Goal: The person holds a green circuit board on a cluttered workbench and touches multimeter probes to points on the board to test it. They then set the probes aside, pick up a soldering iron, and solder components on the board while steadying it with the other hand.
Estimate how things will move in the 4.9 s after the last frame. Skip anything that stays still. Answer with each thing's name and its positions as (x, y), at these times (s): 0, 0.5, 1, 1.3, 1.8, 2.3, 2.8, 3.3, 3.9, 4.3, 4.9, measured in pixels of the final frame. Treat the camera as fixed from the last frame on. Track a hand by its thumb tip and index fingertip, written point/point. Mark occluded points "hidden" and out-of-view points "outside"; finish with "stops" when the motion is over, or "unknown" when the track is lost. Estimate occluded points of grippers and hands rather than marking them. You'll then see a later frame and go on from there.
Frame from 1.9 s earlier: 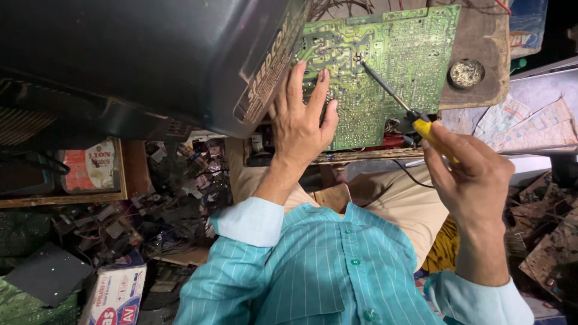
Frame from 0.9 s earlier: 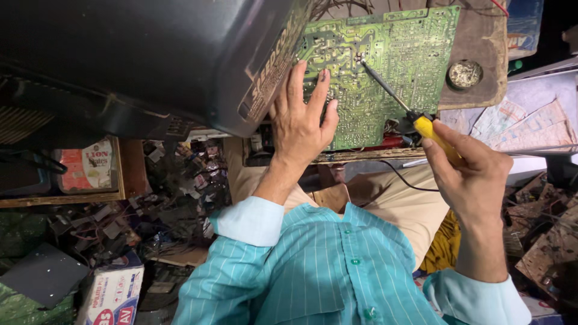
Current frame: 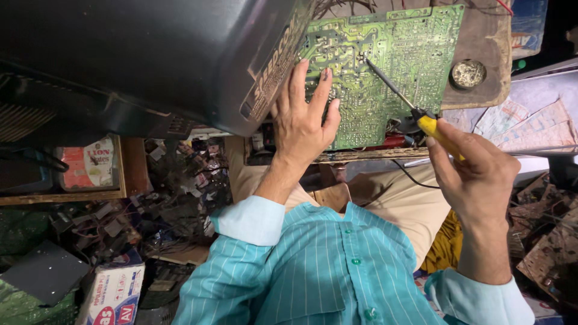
yellow-handled soldering iron: (424, 121) (426, 123) (421, 122) (421, 122) (419, 124) (505, 120) (432, 134) (417, 128) (414, 128) (414, 129) (419, 126)
right hand: (432, 142)/(442, 121) (432, 142)/(444, 124) (430, 141)/(441, 124) (429, 142)/(441, 123) (431, 145)/(443, 127) (509, 134)/(526, 123) (443, 152)/(454, 137) (425, 146)/(436, 129) (421, 148)/(431, 129) (422, 150)/(434, 130) (426, 146)/(438, 127)

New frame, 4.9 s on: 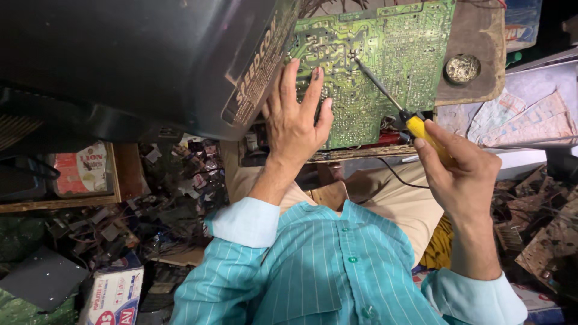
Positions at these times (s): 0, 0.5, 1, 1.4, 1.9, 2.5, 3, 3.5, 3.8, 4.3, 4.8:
yellow-handled soldering iron: (413, 123) (411, 124) (421, 123) (430, 118) (414, 116) (415, 116) (412, 116) stops
right hand: (420, 143)/(433, 122) (419, 143)/(430, 127) (434, 139)/(446, 120) (439, 138)/(452, 124) (421, 135)/(434, 118) (420, 138)/(431, 121) (418, 139)/(426, 124) (416, 142)/(425, 122) stops

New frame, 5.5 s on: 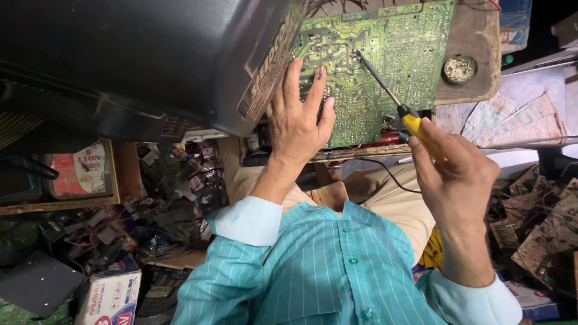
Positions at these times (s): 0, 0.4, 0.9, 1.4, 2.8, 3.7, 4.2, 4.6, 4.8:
yellow-handled soldering iron: (409, 119) (406, 117) (399, 119) (389, 124) (399, 125) (399, 119) stops
left hand: (330, 102)/(324, 69) (328, 101)/(322, 71) (323, 104)/(317, 74) (322, 103)/(316, 74) (327, 103)/(320, 72) (354, 145)/(348, 120) outside (359, 182)/(352, 177) (323, 110)/(325, 95)
right hand: (415, 141)/(425, 122) (412, 140)/(420, 125) (401, 147)/(408, 128) (392, 150)/(403, 129) (404, 145)/(415, 126) (409, 139)/(416, 121) stops

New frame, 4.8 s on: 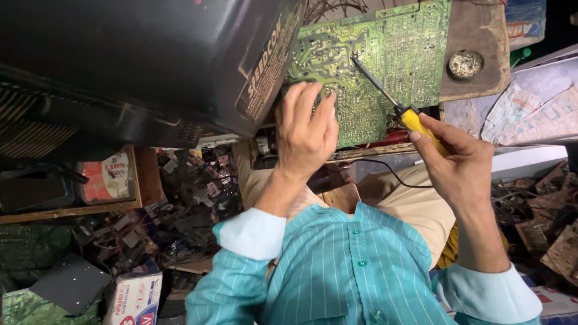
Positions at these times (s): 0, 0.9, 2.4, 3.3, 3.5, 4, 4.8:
yellow-handled soldering iron: (407, 116) (416, 116) (407, 121) (408, 121) (406, 121) (447, 113) (444, 123)
left hand: (329, 111)/(330, 96) (334, 99)/(335, 76) stops
right hand: (417, 136)/(425, 118) (423, 136)/(434, 118) (414, 139)/(424, 121) (416, 140)/(427, 121) (414, 139)/(425, 121) (453, 133)/(466, 116) (449, 155)/(447, 142)

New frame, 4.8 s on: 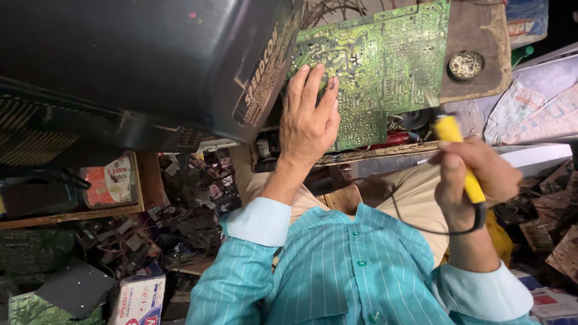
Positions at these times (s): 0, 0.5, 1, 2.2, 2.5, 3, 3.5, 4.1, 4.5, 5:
yellow-handled soldering iron: (444, 124) (401, 125) (400, 126) (410, 132) (431, 126) (406, 124) stops
right hand: (450, 156)/(448, 143) (413, 143)/(420, 130) (414, 144)/(417, 131) (421, 148)/(430, 131) (444, 142)/(451, 131) (415, 141)/(425, 130) stops

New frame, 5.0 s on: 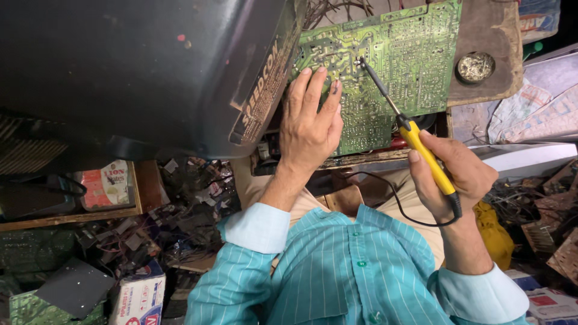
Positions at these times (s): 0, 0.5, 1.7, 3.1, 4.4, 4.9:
yellow-handled soldering iron: (407, 127) (520, 113) (418, 104) (422, 106) (472, 96) (404, 111)
right hand: (418, 150)/(427, 137) (531, 131)/(539, 126) (437, 123)/(438, 113) (438, 129)/(440, 116) (489, 129)/(489, 111) (422, 129)/(424, 116)

